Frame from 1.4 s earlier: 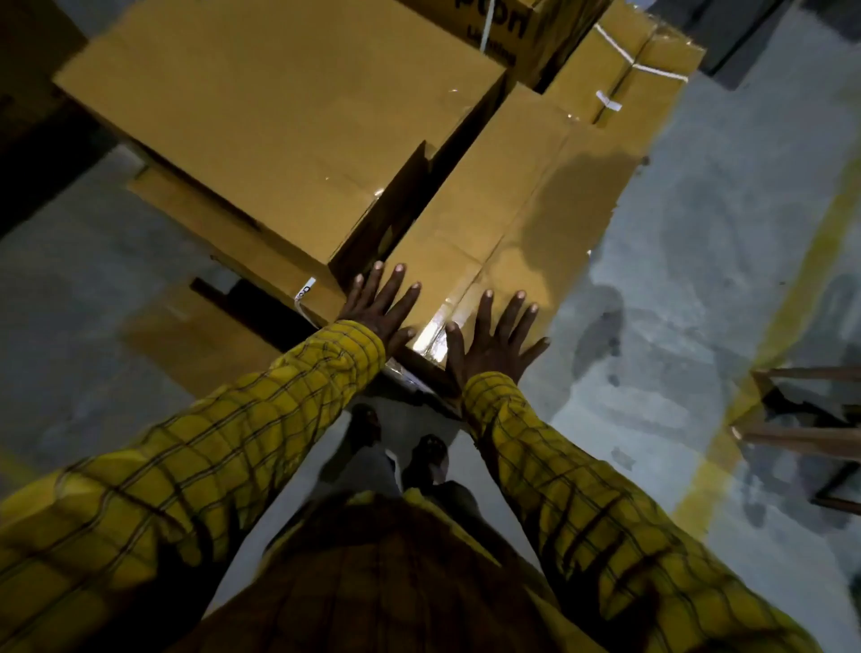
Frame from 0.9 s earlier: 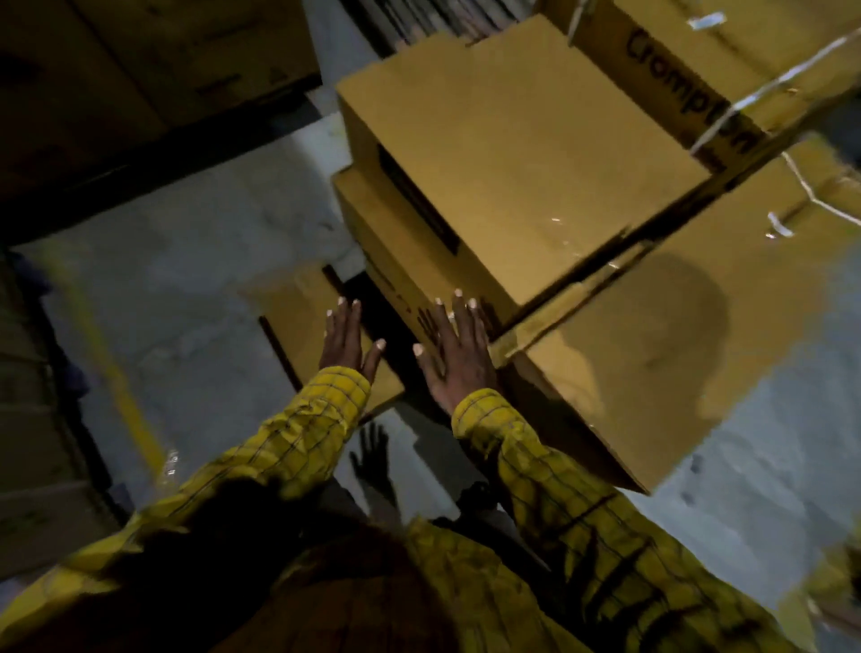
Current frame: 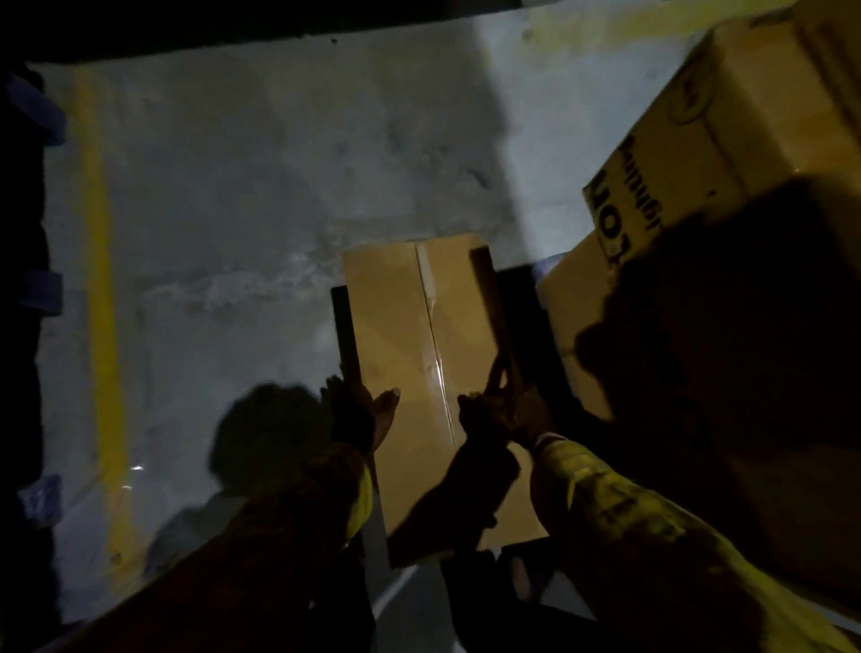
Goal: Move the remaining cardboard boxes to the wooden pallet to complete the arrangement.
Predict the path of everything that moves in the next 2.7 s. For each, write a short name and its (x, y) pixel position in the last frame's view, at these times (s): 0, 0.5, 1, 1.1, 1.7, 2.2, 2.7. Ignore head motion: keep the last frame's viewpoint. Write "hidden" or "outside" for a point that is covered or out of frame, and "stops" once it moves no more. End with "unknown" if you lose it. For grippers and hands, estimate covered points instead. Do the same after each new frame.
long plain taped cardboard box: (427, 406) (390, 394) hidden hidden hidden hidden hidden

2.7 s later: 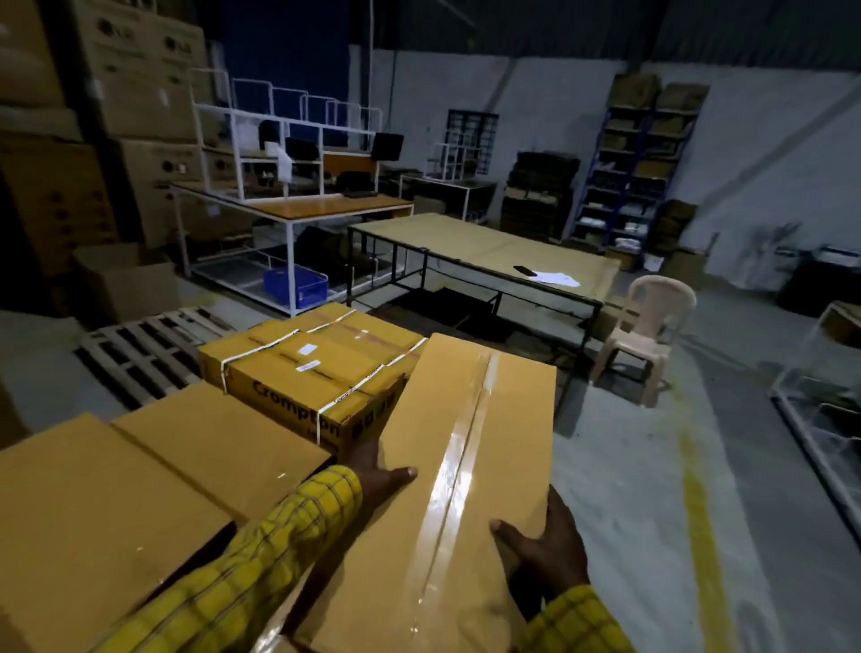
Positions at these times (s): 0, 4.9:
long plain taped cardboard box: (451, 491) (438, 429)

